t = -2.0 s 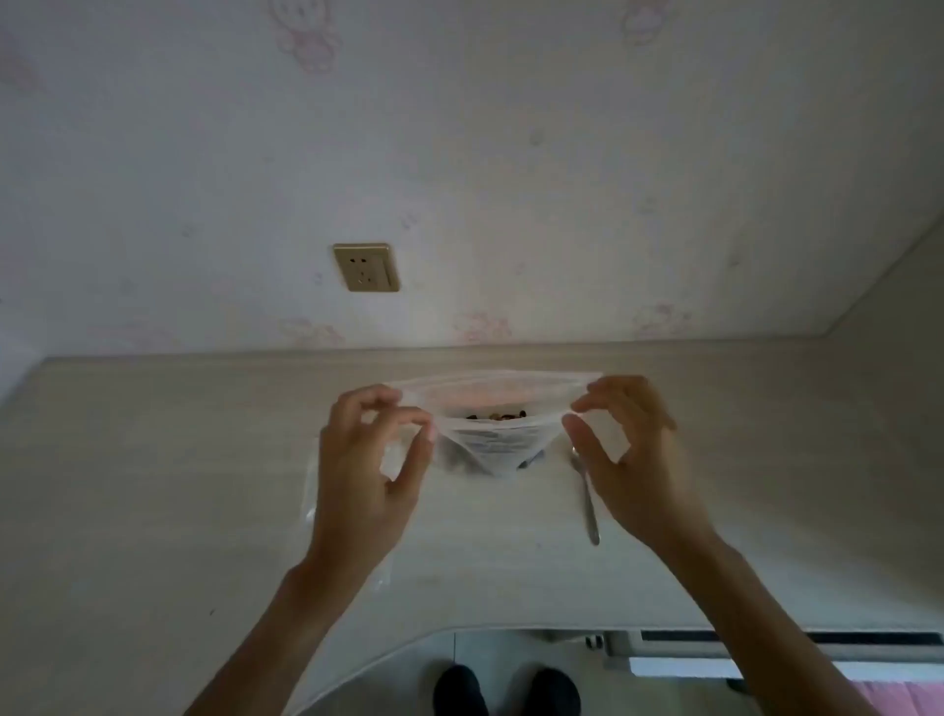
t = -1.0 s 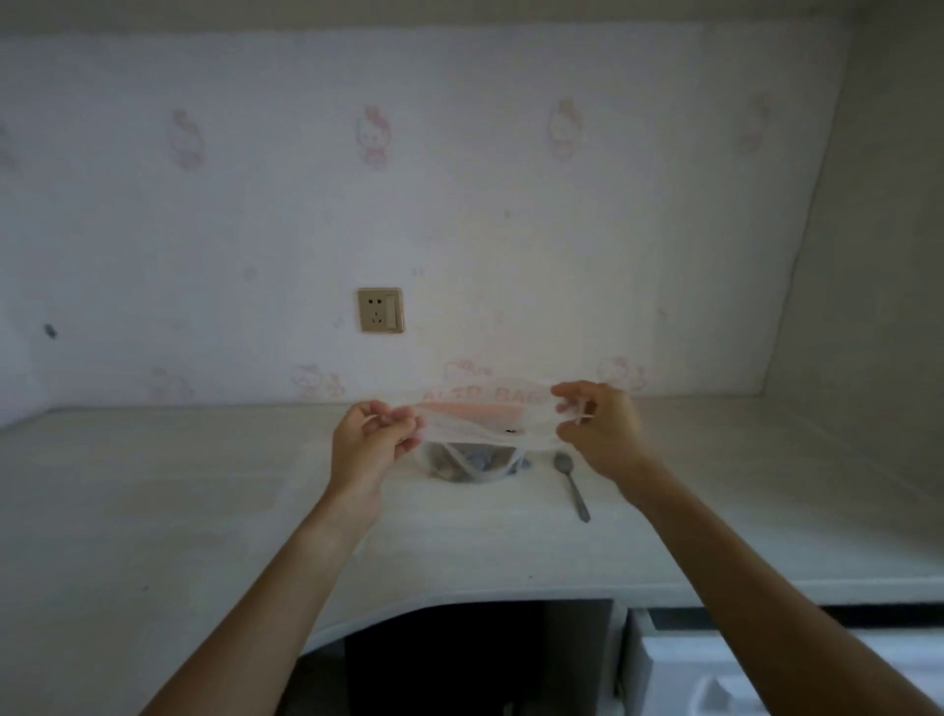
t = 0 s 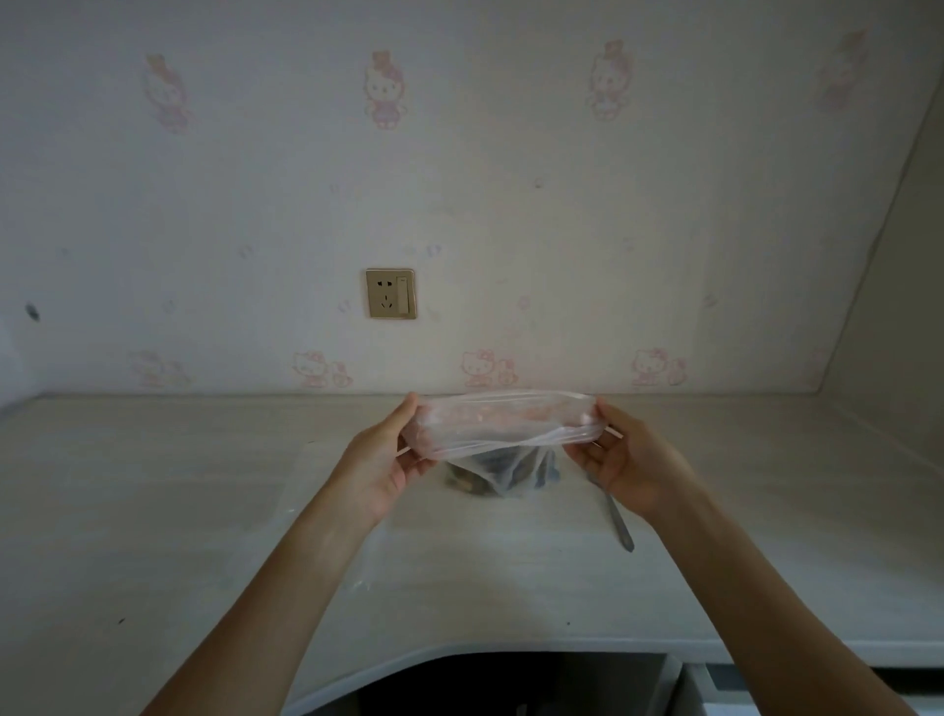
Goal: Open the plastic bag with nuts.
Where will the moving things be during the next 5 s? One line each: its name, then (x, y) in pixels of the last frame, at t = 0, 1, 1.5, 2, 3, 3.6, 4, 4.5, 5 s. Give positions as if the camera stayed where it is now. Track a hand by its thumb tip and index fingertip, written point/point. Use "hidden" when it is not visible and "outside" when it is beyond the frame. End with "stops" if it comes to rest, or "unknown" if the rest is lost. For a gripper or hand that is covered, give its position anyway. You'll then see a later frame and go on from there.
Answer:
left hand: (418, 398)/(431, 414) (407, 407)/(435, 427) (422, 428)/(439, 419) (410, 429)/(408, 425) (464, 407)/(476, 422) (443, 425)/(426, 465) (436, 441)/(445, 441) (450, 454)/(450, 443) (430, 434)/(420, 416)
right hand: (591, 405)/(586, 415) (585, 412)/(563, 422) (584, 422)/(568, 410) (595, 414)/(581, 421) (542, 418)/(530, 429) (546, 410)/(561, 461) (553, 450)/(544, 453) (571, 452)/(565, 436) (579, 441)/(577, 416)

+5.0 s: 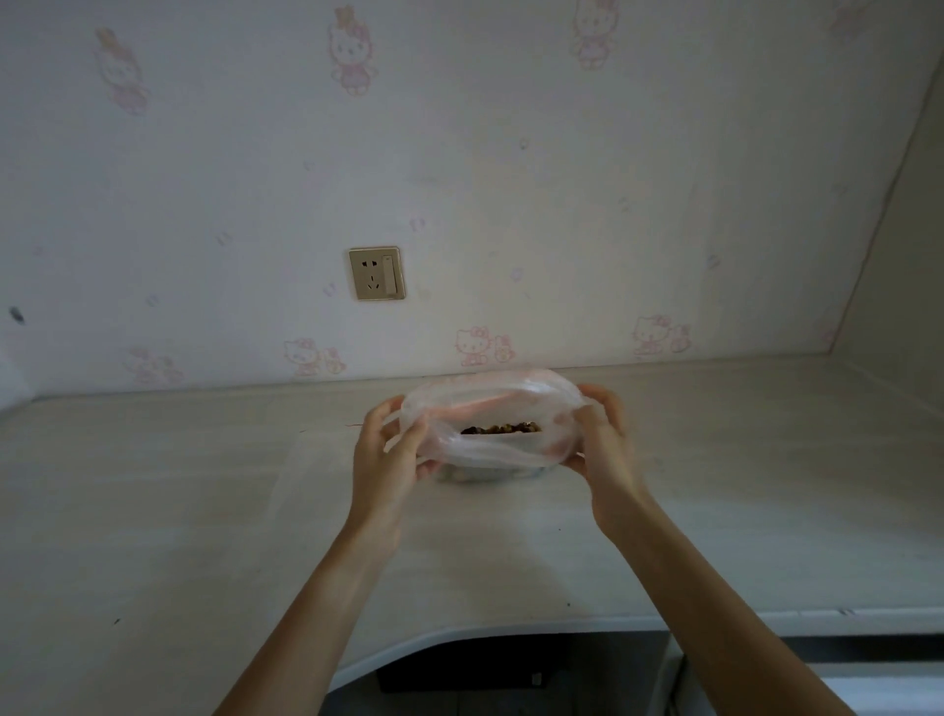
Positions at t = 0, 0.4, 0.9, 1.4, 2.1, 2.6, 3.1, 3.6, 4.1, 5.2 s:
large plastic bag of nuts: (494, 427) (491, 428) (488, 444) (486, 439) (493, 439) (498, 441) (492, 438) (494, 455) stops
left hand: (419, 418)/(408, 400) (431, 402)/(440, 426) (409, 418)/(434, 424) (426, 422)/(425, 452) (429, 413)/(436, 437) (434, 452)/(432, 447) (440, 421)/(446, 441) (440, 431)/(447, 438) (452, 417)/(436, 441) (443, 426)/(446, 441)
right hand: (575, 417)/(572, 391) (561, 394)/(542, 424) (570, 410)/(545, 418) (543, 418)/(553, 454) (551, 458)/(562, 444) (565, 456)/(570, 440) (537, 406)/(530, 414) (547, 425)/(543, 435) (541, 418)/(556, 446) (543, 420)/(547, 431)

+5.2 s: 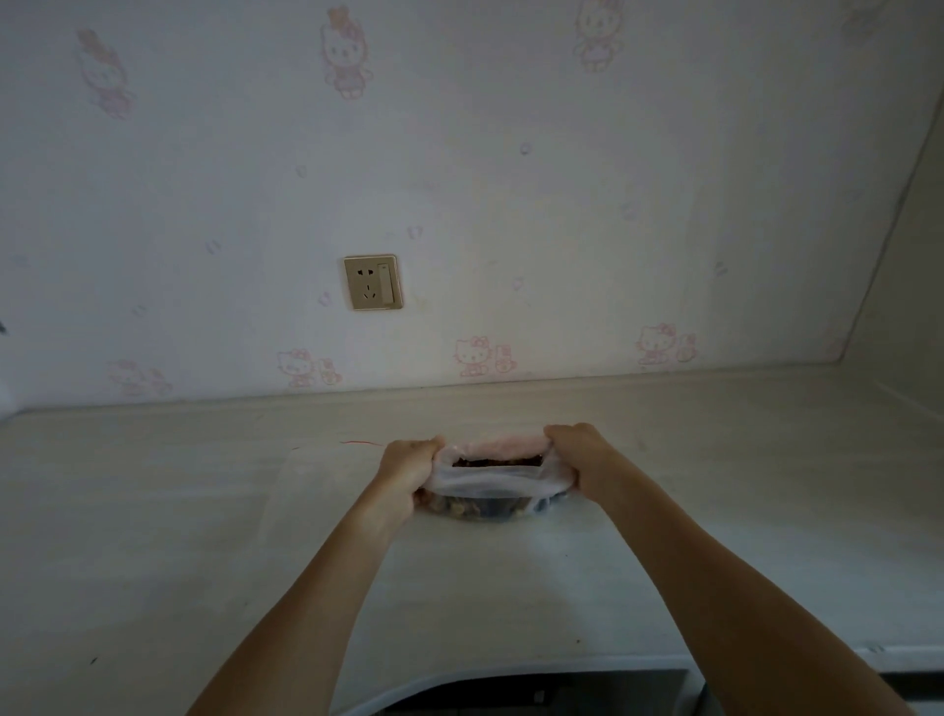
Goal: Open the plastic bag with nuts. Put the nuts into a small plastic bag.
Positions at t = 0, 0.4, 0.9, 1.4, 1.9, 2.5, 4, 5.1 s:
large plastic bag of nuts: (496, 474) (501, 471) (497, 476) (497, 479) (498, 437) (494, 485) stops
small clear zip bag: (317, 517) (317, 517) (317, 517) (317, 517) (317, 517) (317, 517) (526, 478) (509, 484)
left hand: (442, 441)/(446, 458) (466, 448)/(472, 440) (469, 496)/(481, 434) (459, 516)/(472, 441) (469, 470)/(473, 410) (344, 486)/(341, 478) (435, 387)/(428, 411) (455, 406)/(462, 400)
right hand: (547, 435)/(551, 447) (523, 415)/(537, 403) (542, 489)/(542, 456) (538, 508)/(536, 454) (533, 458)/(532, 417) (481, 526)/(485, 514) (569, 428)/(550, 431) (572, 411)/(558, 420)

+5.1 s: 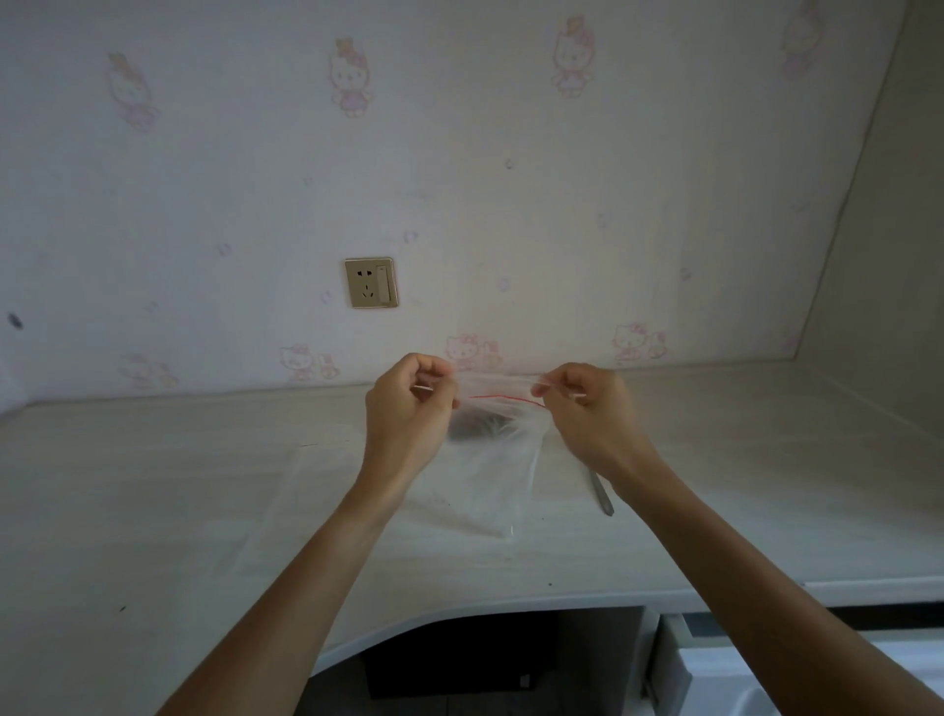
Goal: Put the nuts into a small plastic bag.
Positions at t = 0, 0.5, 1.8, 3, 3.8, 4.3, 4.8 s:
small clear zip bag: (491, 450) (488, 425) (511, 418) (497, 418) (500, 423) (504, 425) (516, 423)
left hand: (445, 383)/(452, 377) (430, 367)/(422, 373) (478, 399)/(498, 398) (456, 416)/(461, 421) (483, 430)/(470, 425) (468, 424)/(456, 421) (481, 412)/(490, 429)
right hand: (545, 387)/(533, 395) (547, 384)/(545, 377) (551, 391)/(547, 405) (542, 416)/(533, 419) (540, 415)/(545, 416) (547, 414)/(542, 410) (554, 416)/(564, 424)

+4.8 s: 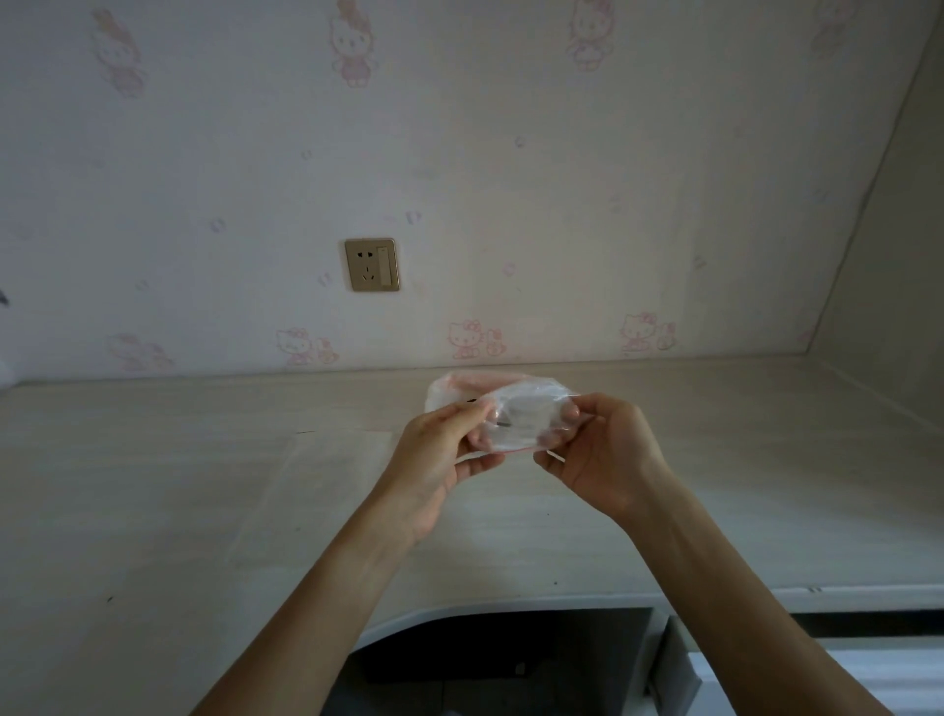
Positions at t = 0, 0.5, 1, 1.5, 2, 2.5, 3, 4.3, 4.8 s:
small clear zip bag: (524, 415) (504, 429) (503, 437) (511, 459) (504, 493) (506, 490) (499, 487) stops
metal spoon: hidden hidden hidden hidden (590, 448) (590, 448) (590, 448) (580, 393) (522, 387)
left hand: (487, 403)/(497, 421) (494, 437)/(482, 431) (452, 434)/(461, 414) (481, 450)/(503, 442) (464, 508)/(490, 470) (504, 501)/(490, 475) (502, 498)/(488, 477) (451, 386)/(446, 392) (448, 388)/(447, 391)
right hand: (563, 409)/(575, 417) (524, 429)/(524, 428) (556, 427)/(558, 424) (556, 441)/(514, 442) (530, 510)/(527, 489) (516, 507)/(522, 493) (515, 495)/(528, 483) (590, 399)/(590, 405) (528, 382)/(528, 384)

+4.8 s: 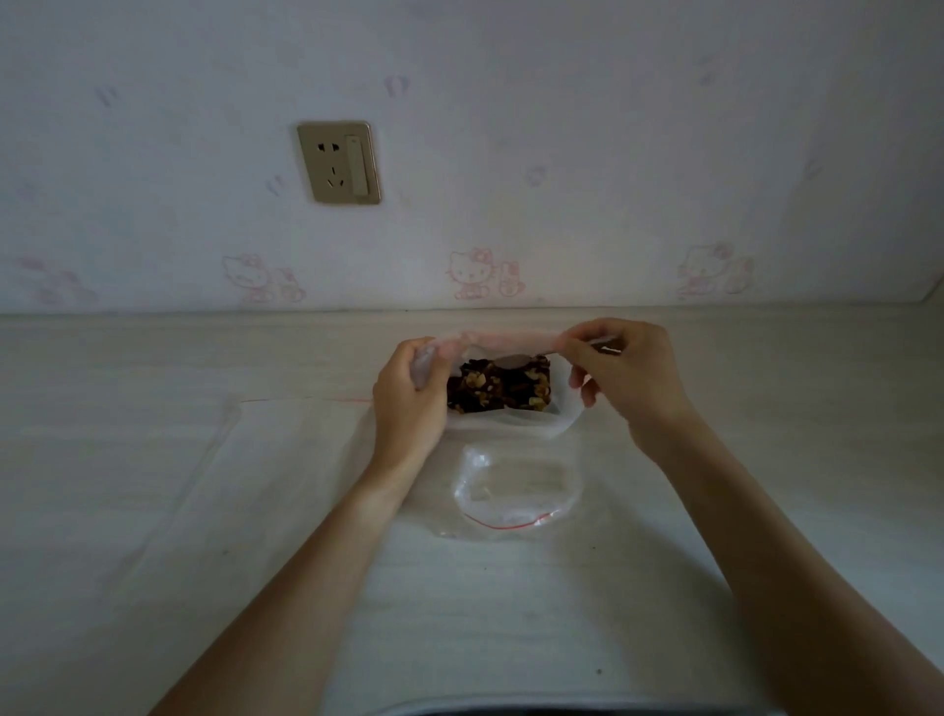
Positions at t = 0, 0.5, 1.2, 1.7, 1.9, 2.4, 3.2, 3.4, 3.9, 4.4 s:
metal spoon: (553, 353) (568, 359) (560, 369) (582, 364) (604, 388) (606, 454) (557, 382) (563, 381) (574, 371) (594, 369)
left hand: (446, 346)/(444, 348) (438, 343)/(446, 344) (442, 342)/(445, 336) (477, 408)/(449, 415) (493, 449)/(471, 461) (488, 444)/(478, 463) (452, 367)/(431, 396) (449, 362)/(434, 394) (449, 354)/(443, 366) (473, 410)/(453, 428)
right hand: (559, 342)/(560, 347) (587, 321)/(571, 356) (584, 344)/(562, 369) (619, 335)/(592, 358) (641, 350)/(615, 381) (639, 413)/(605, 446) (571, 351)/(554, 379) (583, 350)/(561, 377) (611, 341)/(584, 368) (635, 339)/(606, 364)

